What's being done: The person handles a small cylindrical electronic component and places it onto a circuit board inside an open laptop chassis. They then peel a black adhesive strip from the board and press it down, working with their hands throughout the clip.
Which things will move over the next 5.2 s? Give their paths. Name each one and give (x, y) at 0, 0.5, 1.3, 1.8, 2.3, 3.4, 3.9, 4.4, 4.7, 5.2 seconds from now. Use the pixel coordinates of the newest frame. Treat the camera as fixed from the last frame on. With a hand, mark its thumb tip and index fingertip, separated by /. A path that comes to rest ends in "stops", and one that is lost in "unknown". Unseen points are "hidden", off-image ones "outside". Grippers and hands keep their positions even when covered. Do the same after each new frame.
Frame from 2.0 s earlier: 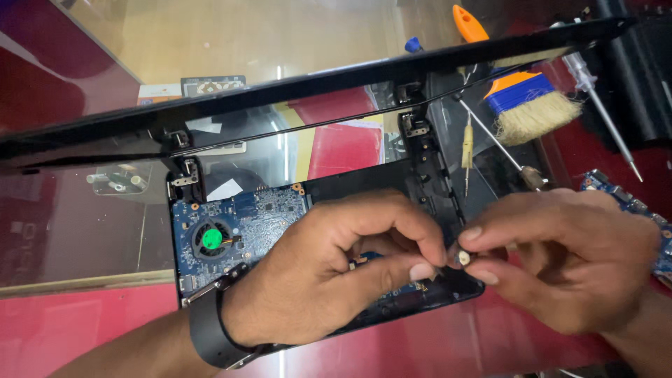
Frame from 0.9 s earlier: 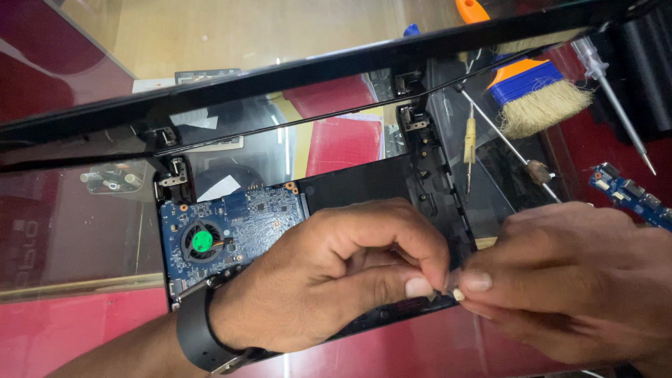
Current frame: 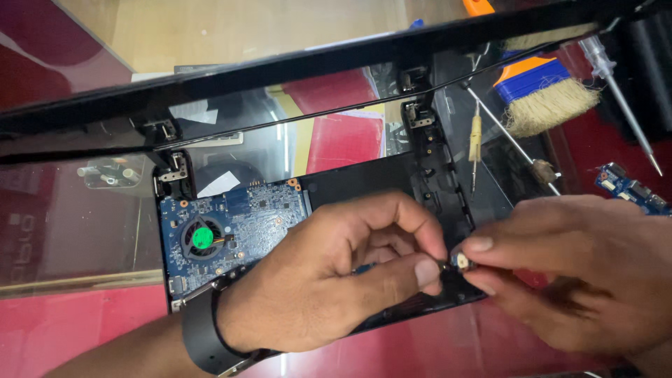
tiny circuit board with white connector: (461, 260) (456, 257) (452, 257) (449, 253) (449, 251) (444, 248) stops
thin dark ribbon cable: (445, 266) hidden hidden hidden (435, 270) (431, 264) (430, 253) (429, 240) (429, 241) hidden
left hand: (433, 264)/(439, 259) (434, 266)/(433, 260) (433, 266)/(428, 262) (431, 261)/(426, 258) (427, 259)/(423, 256) (423, 256)/(418, 256) (422, 251)/(419, 251) (419, 243)/(425, 243) (423, 244)/(425, 243) (423, 252)/(415, 248)
right hand: (470, 273)/(472, 246) (469, 266)/(469, 238) (460, 265)/(470, 242) (455, 261)/(467, 241) (464, 257)/(458, 240) (456, 259)/(451, 234) (452, 260)/(457, 235) (458, 254)/(453, 233) (462, 253)/(456, 234) (460, 247)/(457, 236)

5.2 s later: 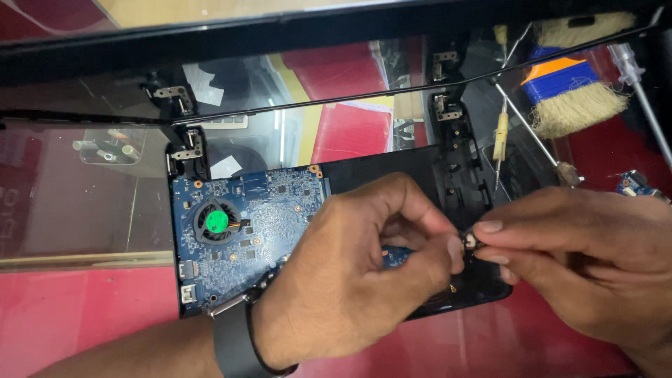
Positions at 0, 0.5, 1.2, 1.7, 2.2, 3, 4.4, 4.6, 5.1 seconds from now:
tiny circuit board with white connector: (469, 242) (467, 241) (468, 242) (472, 244) (474, 227) (475, 245) (471, 212) (484, 209) (515, 184)
thin dark ribbon cable: hidden hidden hidden hidden (465, 227) (470, 244) hidden hidden hidden
left hand: (456, 249)/(447, 245) (454, 249)/(445, 245) (456, 249)/(450, 249) (458, 249)/(452, 246) (458, 233)/(462, 231) (467, 250)/(462, 250) (431, 206)/(440, 194) (422, 199)/(429, 191) (421, 203)/(424, 188)
right hand: (486, 247)/(486, 235) (481, 248)/(480, 233) (469, 263)/(479, 235) (474, 259)/(479, 233) (476, 245)/(491, 213) (475, 257)/(487, 237) (477, 221)/(480, 209) (490, 213)/(497, 207) (527, 190)/(537, 177)

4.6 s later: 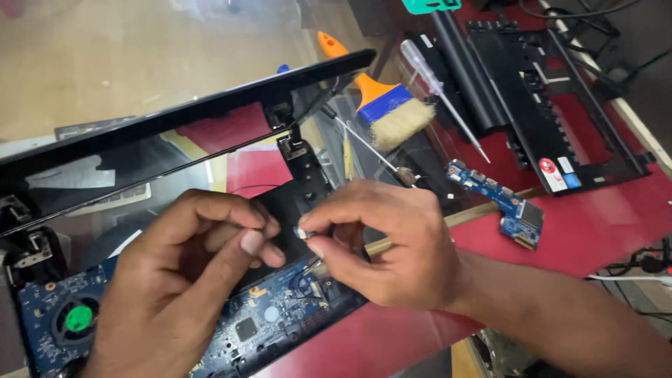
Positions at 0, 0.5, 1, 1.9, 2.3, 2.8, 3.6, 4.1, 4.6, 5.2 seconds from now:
tiny circuit board with white connector: (302, 233) (322, 205) (379, 217) (453, 232) (413, 260) (400, 275) stops
thin dark ribbon cable: hidden hidden (249, 231) (244, 242) (247, 251) (244, 250) (239, 247) (237, 248) (238, 254) (248, 256)
left hand: (257, 238)/(265, 228) (248, 244)/(248, 230) (242, 236)/(238, 222) (249, 244)/(241, 232) (250, 253)/(251, 247) (253, 256)/(259, 250) (247, 253)/(244, 234) (241, 257)/(244, 233) (248, 258)/(250, 258) (256, 261)/(243, 249)
right hand: (311, 234)/(308, 229) (335, 207)/(331, 197) unknown

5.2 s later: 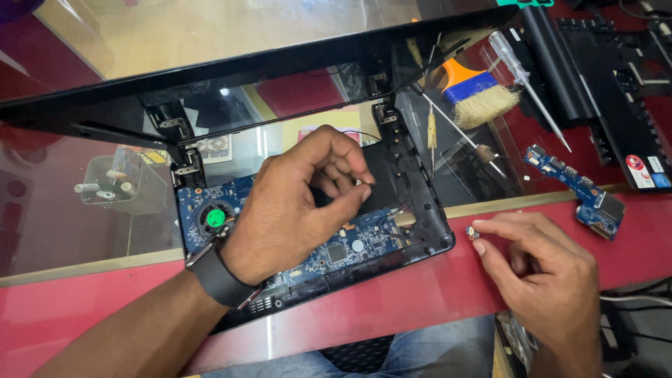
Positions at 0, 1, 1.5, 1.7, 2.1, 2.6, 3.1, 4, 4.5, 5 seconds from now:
thin dark ribbon cable: (360, 183) (341, 162) (339, 182) (342, 188) (347, 200) (348, 212) (354, 211) (363, 206) (367, 202) (370, 197)
left hand: (363, 190)/(360, 174) (337, 161)/(344, 156) (336, 179)/(347, 178) (333, 201)/(356, 192) (340, 202)/(366, 182) (348, 207)/(358, 147) (351, 205)/(341, 135) (355, 204)/(353, 201) (361, 200)/(361, 199) (366, 193)/(365, 193)
right hand: (479, 239)/(476, 223) (479, 237)/(473, 221) (481, 236)/(478, 219) (480, 234)/(477, 218) (480, 238)/(476, 213) (393, 204)/(367, 209) (367, 225)/(364, 217) (361, 202)/(372, 201) (371, 192)/(378, 199) (365, 211)/(375, 190)

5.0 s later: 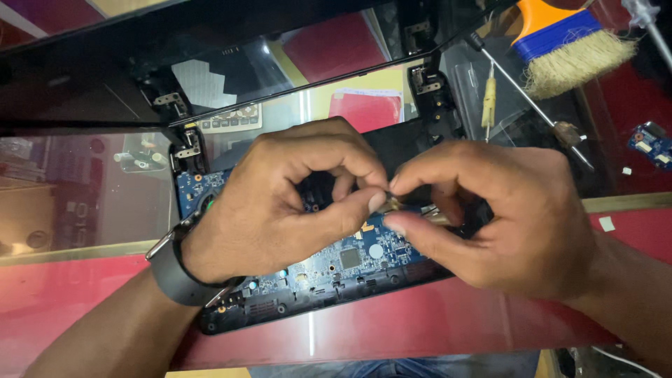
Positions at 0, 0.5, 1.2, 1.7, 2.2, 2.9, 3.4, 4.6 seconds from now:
thin dark ribbon cable: (392, 201) (388, 197) (384, 209) (362, 229) stops
left hand: (385, 197)/(383, 198) (380, 193)/(380, 195) (365, 208)/(365, 210) (338, 236)/(339, 227) (335, 234)/(337, 228) (330, 229)/(332, 232) (324, 228)/(319, 231) (324, 222)/(315, 232)
right hand: (386, 215)/(399, 191) (392, 193)/(399, 183) (388, 198)/(394, 198) (370, 225)/(369, 226) (376, 229)/(373, 237) (373, 235)/(365, 227) (376, 222)/(371, 229) (369, 230)/(364, 225)

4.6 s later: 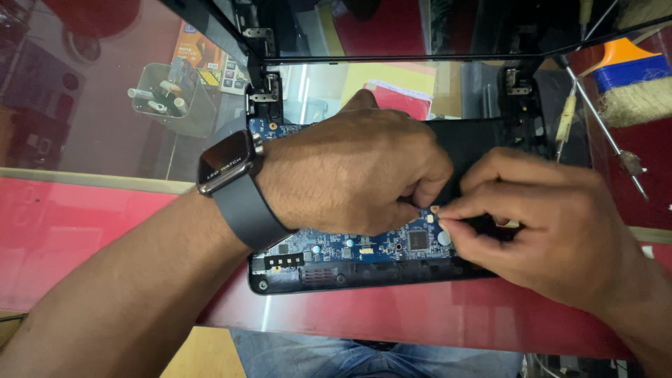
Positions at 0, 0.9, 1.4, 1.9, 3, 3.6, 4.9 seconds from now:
thin dark ribbon cable: (435, 215) (435, 213) (436, 212) (459, 201) (517, 195) (526, 220) (497, 202)
blue laptop motherboard with fan: (357, 245) (357, 245) (357, 245) (357, 245) (384, 233) (372, 236) (376, 235)
left hand: (398, 200)/(394, 207) (397, 198)/(397, 206) (398, 197)/(390, 207) (410, 279)/(410, 203) (419, 280)/(422, 204) (423, 281)/(433, 200) (407, 283)/(420, 204)
right hand: (442, 216)/(442, 210) (454, 238)/(446, 222) (449, 226)/(443, 211) (480, 195)/(477, 195) (578, 201)/(583, 192) (539, 229)/(546, 234) (511, 211)/(508, 211)

